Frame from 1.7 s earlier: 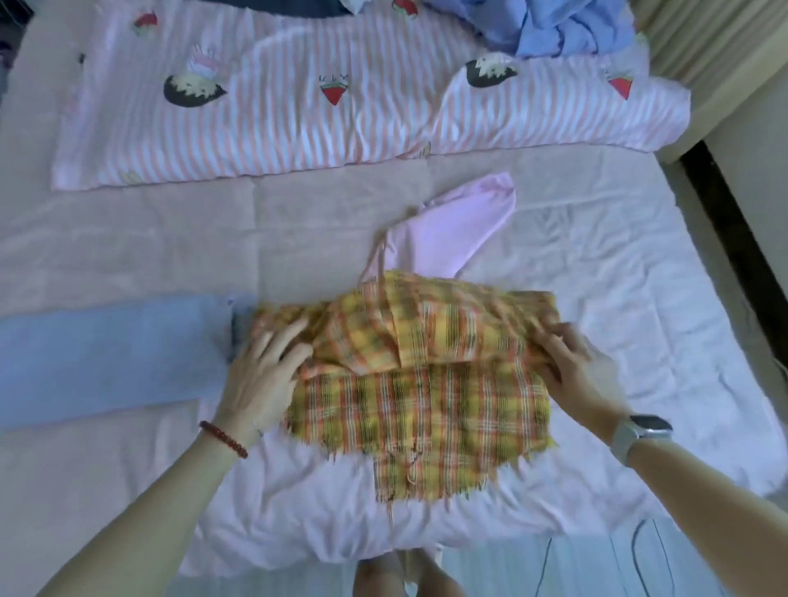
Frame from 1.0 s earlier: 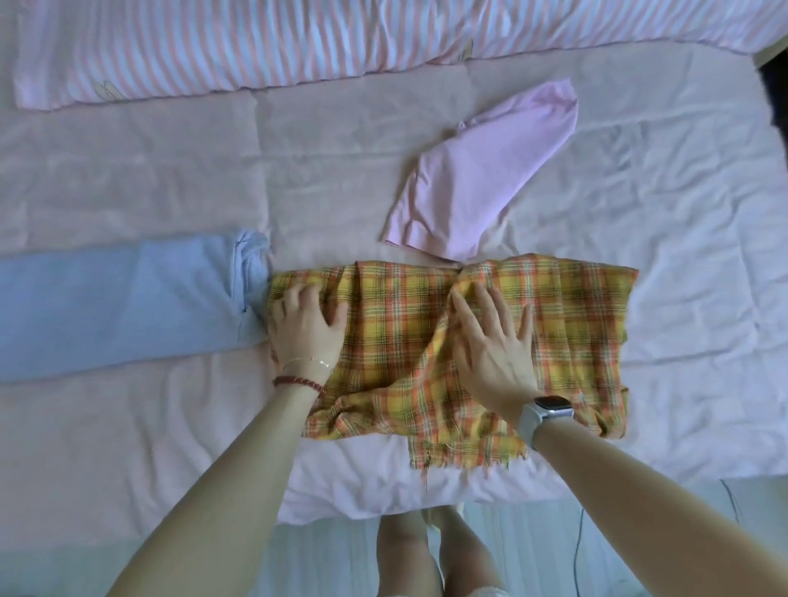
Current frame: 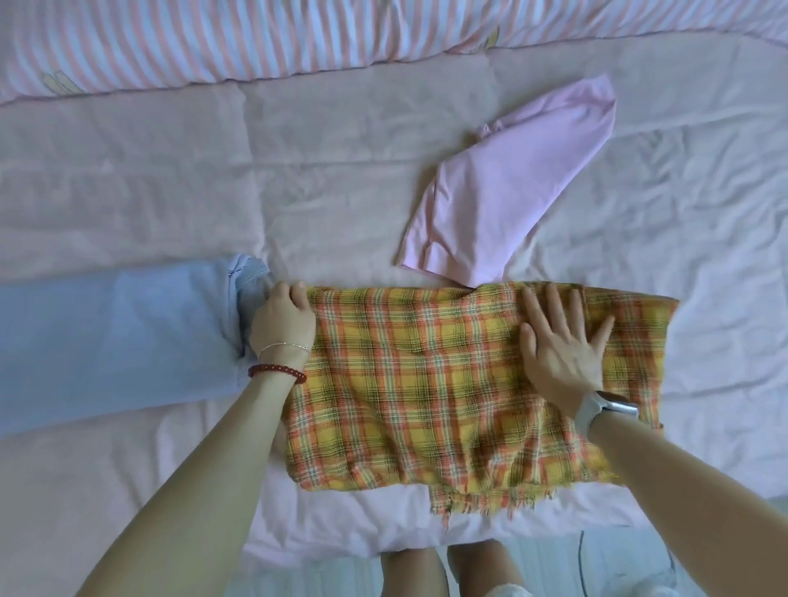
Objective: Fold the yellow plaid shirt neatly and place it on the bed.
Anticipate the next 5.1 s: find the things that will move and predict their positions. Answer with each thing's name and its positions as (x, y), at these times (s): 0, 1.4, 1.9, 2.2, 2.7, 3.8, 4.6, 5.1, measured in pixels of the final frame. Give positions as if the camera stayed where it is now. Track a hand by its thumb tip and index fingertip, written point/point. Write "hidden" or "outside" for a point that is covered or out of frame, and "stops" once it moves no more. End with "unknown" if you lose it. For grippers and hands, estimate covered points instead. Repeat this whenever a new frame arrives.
yellow plaid shirt: (474, 388) (482, 387) (521, 400) (420, 401) (368, 412) (389, 407) stops
left hand: (290, 280)/(289, 296) (520, 389)/(502, 338) (494, 354)/(487, 332) (300, 364)/(333, 358) (322, 396)/(279, 395) (388, 344)/(377, 310) (425, 301)/(412, 288) (407, 463)/(391, 422)
right hand: (523, 323)/(527, 285) (617, 371)/(620, 356) (625, 393)/(638, 350) (399, 403)/(395, 320) (431, 419)/(412, 381) (498, 409)/(486, 392) (494, 464)/(489, 463) (510, 456)/(507, 432)

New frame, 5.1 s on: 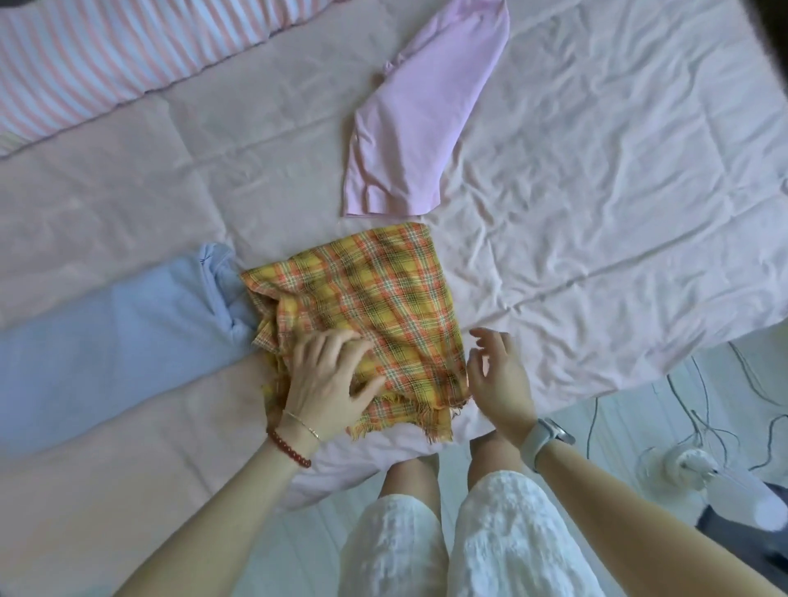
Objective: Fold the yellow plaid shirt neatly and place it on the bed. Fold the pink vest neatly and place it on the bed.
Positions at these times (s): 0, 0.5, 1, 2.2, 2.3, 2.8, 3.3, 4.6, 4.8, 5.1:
yellow plaid shirt: (359, 330) (352, 328) (350, 339) (429, 311) (429, 309) (368, 326) (63, 363) (98, 352) stops
pink vest: (419, 108) (419, 108) (419, 108) (419, 108) (419, 108) (419, 108) (419, 108) (419, 108) (423, 109) (439, 235)
left hand: (381, 372)/(365, 346) (312, 394)/(329, 396) (277, 387)/(276, 381) (345, 315)/(306, 309) (360, 311)/(322, 298) (270, 325)/(246, 306) outside (348, 285)/(326, 247) (344, 271)/(330, 257) (331, 234)/(310, 226)
right hand: (475, 349)/(471, 331) (425, 405)/(412, 383) (407, 356)/(400, 337) (489, 292)/(502, 267) (487, 292)/(502, 260) (425, 297)/(427, 262) (109, 334)/(114, 296) (382, 207)/(371, 150) (400, 168)/(402, 159) (496, 277)/(497, 284)

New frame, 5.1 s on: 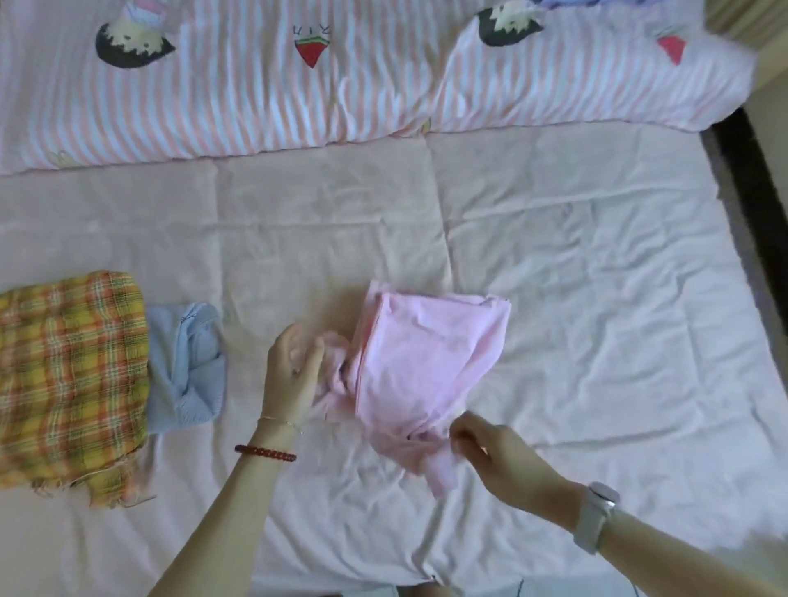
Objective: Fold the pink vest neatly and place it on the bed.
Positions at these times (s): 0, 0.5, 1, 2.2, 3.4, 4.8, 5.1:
pink vest: (419, 369) (469, 400) (633, 175) (426, 240) hidden (392, 286) (392, 290)
left hand: (317, 338)/(301, 321) (486, 334)/(429, 271) outside (377, 186)/(385, 197) unknown
right hand: (460, 433)/(458, 444) (576, 255)/(575, 272) unknown

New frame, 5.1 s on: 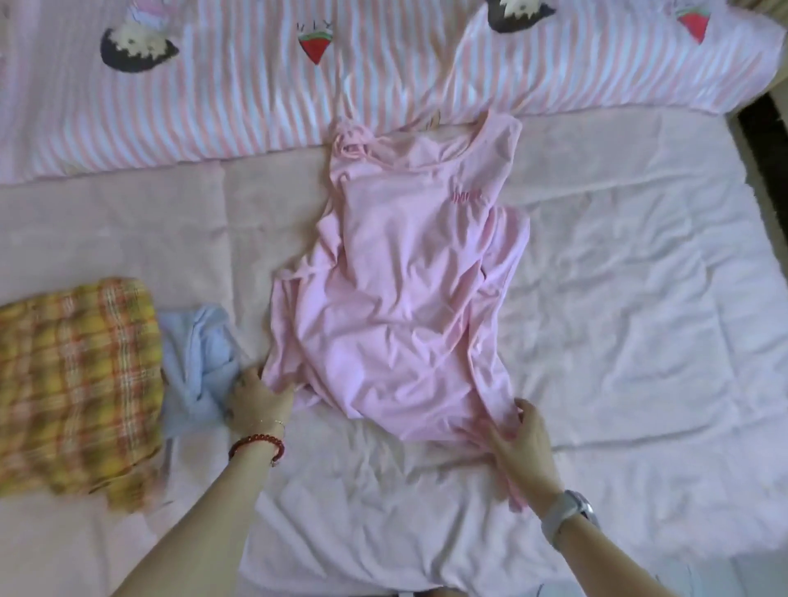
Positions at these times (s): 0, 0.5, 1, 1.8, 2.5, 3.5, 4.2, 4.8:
pink vest: (404, 289) (425, 378) (440, 431) (430, 342) (419, 311) (454, 490) (450, 489) (470, 474)
left hand: (291, 378)/(268, 375) (238, 439)/(240, 450) (284, 567)/(265, 535) (343, 272)/(327, 242) (333, 165)/(329, 167) (337, 534)/(353, 521) (383, 562)/(385, 522) (459, 414)/(453, 370)
right hand: (479, 425)/(510, 408) (625, 448)/(606, 441) (620, 563)/(633, 528) (470, 251)/(463, 230) (493, 143)/(493, 141) (593, 502)/(587, 495) (586, 548)/(574, 505) (616, 346)/(613, 353)

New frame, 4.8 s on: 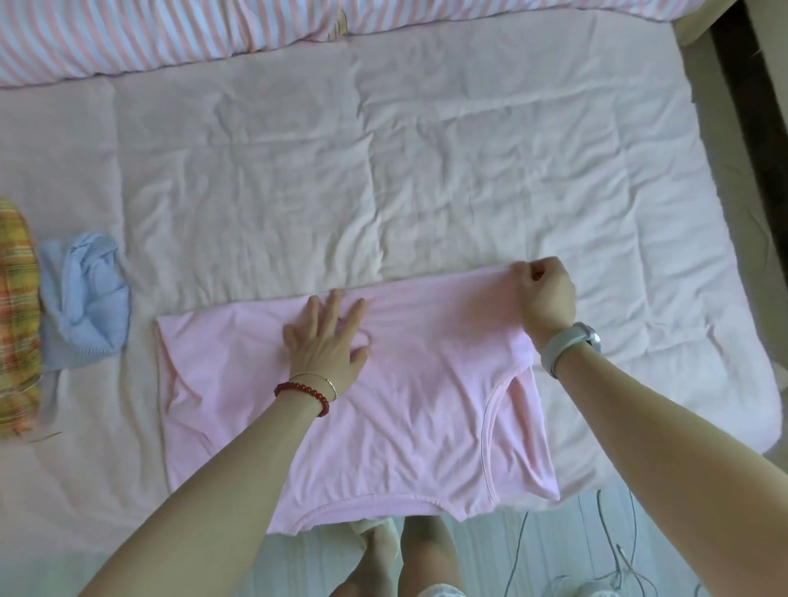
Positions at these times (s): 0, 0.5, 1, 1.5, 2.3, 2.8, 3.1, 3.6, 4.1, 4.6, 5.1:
pink vest: (369, 400) (366, 399) (364, 402) (349, 400) (256, 416) (262, 419) (253, 428) (256, 420) (250, 415) (259, 415) (264, 414)
left hand: (364, 342)/(360, 298) (270, 332)/(260, 294) (217, 334)/(212, 298) (369, 395)/(364, 345) (138, 395)/(149, 393) (184, 351)/(182, 361) (179, 350)/(175, 349) (184, 334)/(184, 342) (161, 322)/(160, 338) (202, 460)/(174, 487) (192, 458)/(170, 465)
right hand: (522, 265)/(520, 274) (413, 330)/(405, 305) (456, 300)/(450, 265) (497, 342)/(511, 342) (204, 411)/(193, 392) (238, 510)/(242, 487) (270, 413)/(257, 397) (307, 304)/(304, 281) (308, 293)/(313, 274) (334, 417)/(354, 409) (329, 436)/(354, 433)

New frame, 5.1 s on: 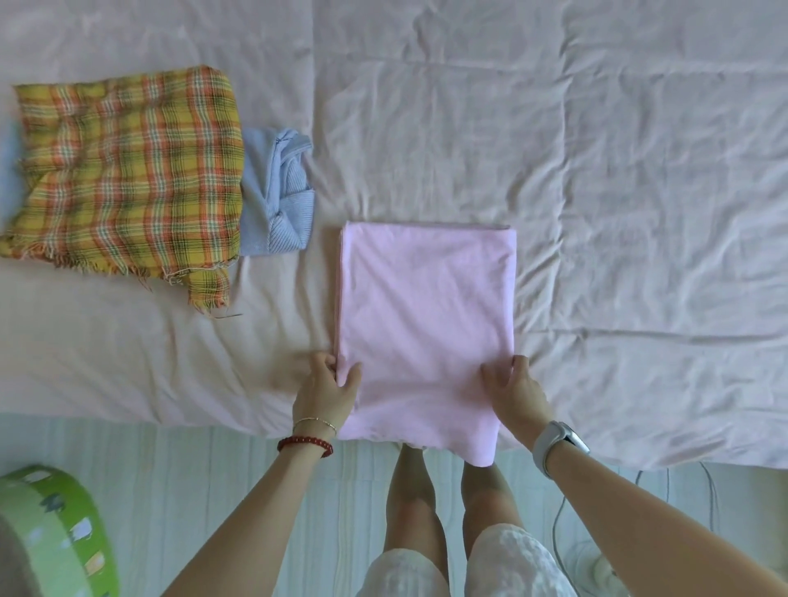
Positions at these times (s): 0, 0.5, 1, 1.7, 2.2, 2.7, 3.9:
pink vest: (425, 335) (423, 337) (428, 334) (443, 283) (437, 300) (431, 303) (70, 162)
left hand: (355, 362)/(335, 364) (360, 307)/(333, 281) (368, 226)/(368, 225) (353, 295)/(361, 294) (386, 331)/(378, 334) (389, 293)/(380, 263) outside
right hand: (487, 365)/(503, 368) (526, 320)/(532, 308) (508, 231)/(505, 236) (543, 307)/(539, 302) (505, 333)/(499, 325) (466, 290)/(466, 259) (172, 138)/(165, 125)

